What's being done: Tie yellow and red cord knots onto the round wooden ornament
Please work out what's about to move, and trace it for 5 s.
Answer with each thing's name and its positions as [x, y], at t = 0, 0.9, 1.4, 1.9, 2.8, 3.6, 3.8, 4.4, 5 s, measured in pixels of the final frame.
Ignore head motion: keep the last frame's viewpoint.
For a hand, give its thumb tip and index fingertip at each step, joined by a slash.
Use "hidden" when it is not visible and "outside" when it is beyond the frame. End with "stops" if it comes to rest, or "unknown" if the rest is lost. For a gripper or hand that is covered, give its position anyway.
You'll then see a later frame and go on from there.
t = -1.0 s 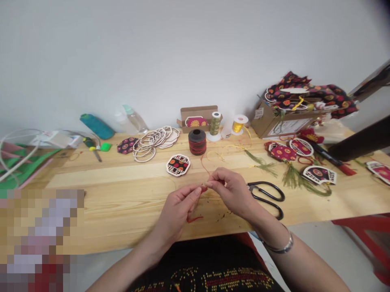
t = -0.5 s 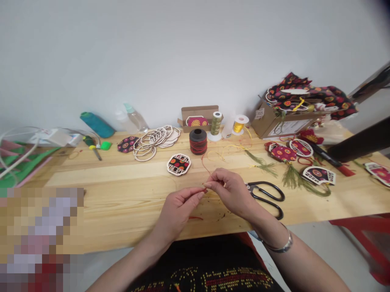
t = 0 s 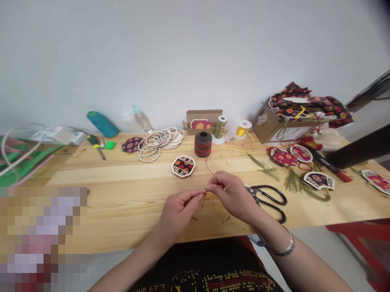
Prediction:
short red cord: [194, 216] [175, 211] [176, 214] [176, 210] [204, 181] [202, 181] [203, 181] [206, 180] [212, 185]
thin multicolored thread: [207, 166] [206, 170] [214, 89] [214, 125] [215, 168] stops
left hand: [202, 196]/[207, 191] [184, 182]/[187, 182] [184, 185]/[187, 185] [185, 182]/[187, 180] [204, 179]/[206, 178] [205, 181]/[206, 180] [205, 181]/[207, 180] [206, 183]/[209, 180] [210, 185]/[216, 185]
right hand: [208, 186]/[211, 192] [209, 193]/[207, 198] [227, 53]/[227, 72] unknown

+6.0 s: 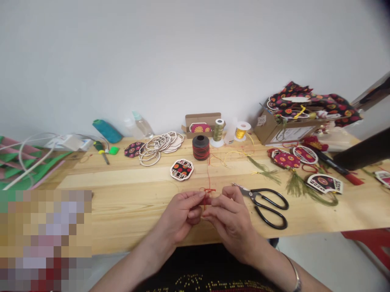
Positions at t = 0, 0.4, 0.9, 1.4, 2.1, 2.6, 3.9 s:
short red cord: [207, 192] [203, 206] [200, 215] [203, 201] [198, 217] [195, 223] [184, 224]
thin multicolored thread: [208, 176] [209, 175] [208, 174] [208, 173] [205, 175] [200, 176] [207, 167]
left hand: [208, 193]/[209, 198] [205, 190]/[207, 194] [205, 187]/[205, 190] [191, 186]/[192, 192] [203, 200]/[204, 208] [198, 193]/[198, 196] [197, 191]/[199, 197]
right hand: [208, 211]/[203, 218] [206, 221]/[202, 231] [199, 239]/[199, 247] [211, 218]/[209, 226] [202, 238]/[202, 245] [197, 257]/[196, 267] [203, 186]/[200, 191]

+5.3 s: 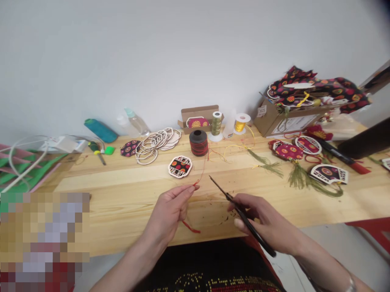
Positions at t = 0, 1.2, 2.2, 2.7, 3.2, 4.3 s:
black-handled scissors: [243, 216] [231, 212] [237, 241] [252, 196] [264, 188] [264, 188]
short red cord: [185, 221] [183, 225] [175, 217] [179, 221] [188, 225] [188, 228]
thin multicolored thread: [204, 170] [202, 172] [202, 178] stops
left hand: [194, 187]/[197, 186] [196, 193]/[199, 194] [181, 182]/[184, 182] [186, 184]/[190, 185] [202, 192]/[205, 192] [204, 198]/[207, 199]
right hand: [232, 221]/[234, 217] [217, 216]/[228, 224] [234, 265]/[242, 241] [253, 201]/[255, 198] [228, 188]/[224, 185] [208, 186]/[211, 195]

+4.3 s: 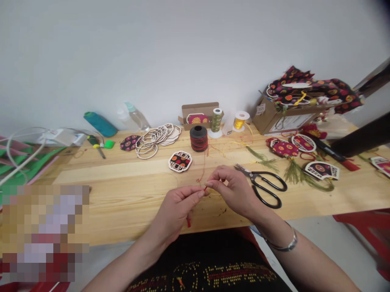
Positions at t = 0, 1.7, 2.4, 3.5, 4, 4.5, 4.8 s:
short red cord: [188, 217] [203, 174] [203, 172] [216, 153] [216, 55] [253, 86] [203, 162]
thin multicolored thread: [203, 171] [204, 158] [203, 158] [206, 148] [202, 92] [210, 161] [200, 181]
left hand: [204, 190]/[206, 192] [204, 173]/[206, 175] [205, 175]/[206, 174] [197, 179]/[195, 166] [200, 184]/[200, 176] [201, 189]/[204, 190] [202, 194]/[211, 203]
right hand: [207, 179]/[211, 187] [208, 172]/[207, 175] [205, 174]/[202, 172] [217, 135]/[218, 139] outside [242, 103]/[245, 106] [210, 151]/[209, 155]

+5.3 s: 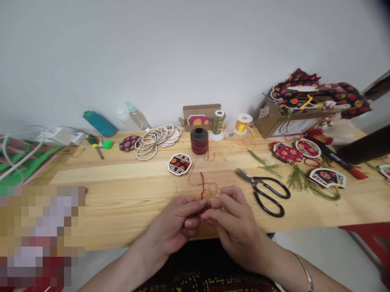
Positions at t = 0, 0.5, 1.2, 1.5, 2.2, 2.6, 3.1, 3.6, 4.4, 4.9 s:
black-handled scissors: [263, 189] [263, 189] [263, 189] [263, 189] [263, 189] [261, 188] [253, 205] [241, 227] [235, 223] [238, 256]
short red cord: [203, 189] [199, 214] [195, 223] [193, 241] [189, 242] [191, 238] [191, 238] [191, 241] [191, 240] [186, 218]
thin multicolored thread: [193, 178] [197, 174] [197, 175] [196, 175] [209, 174] [210, 173] [210, 173] [211, 174] [212, 175] [194, 178]
left hand: [209, 201]/[206, 208] [203, 194]/[205, 197] [203, 193]/[202, 197] [201, 195]/[202, 200] [200, 193]/[204, 199] [198, 189]/[202, 194] [199, 189]/[202, 194] [202, 194]/[205, 201] [199, 192]/[200, 198] [188, 182]/[191, 185]
right hand: [213, 213]/[203, 222] [199, 272]/[200, 282] outside [216, 210]/[207, 196] [236, 173]/[230, 166] [264, 194]/[261, 182] [251, 209]/[248, 201] [228, 235]/[239, 235] [226, 233]/[233, 239] outside/[243, 264]

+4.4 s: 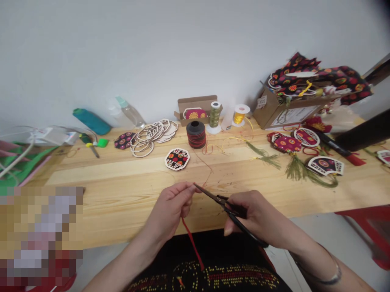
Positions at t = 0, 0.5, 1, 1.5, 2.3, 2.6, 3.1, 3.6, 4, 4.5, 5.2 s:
black-handled scissors: [233, 214] [236, 245] [256, 185] [262, 184] stops
short red cord: [190, 233] [184, 211] [183, 214] [189, 214] [197, 211] [195, 215] [174, 212] [167, 210] [188, 163] [195, 165] [197, 168]
thin multicolored thread: [209, 168] [190, 171] [190, 171] [190, 171] [190, 171] [190, 171] [190, 171] [186, 176] [193, 158] [199, 154] [200, 155]
left hand: [197, 185]/[198, 191] [185, 176]/[188, 179] [185, 178]/[190, 182] [175, 174]/[202, 174] [201, 194]/[209, 188] [203, 196]/[209, 194] [180, 186]/[182, 185] [176, 183]/[178, 181] [192, 166]/[195, 165] [199, 168]/[202, 171] [200, 172]/[201, 178]
right hand: [224, 224]/[232, 229] [232, 280]/[242, 252] [256, 189]/[263, 190] [215, 192]/[212, 190] [199, 188]/[208, 193] [198, 189]/[207, 194] [203, 202]/[204, 207] [194, 202]/[193, 206] [197, 163]/[199, 169] [201, 166]/[202, 171] [200, 168]/[196, 170]

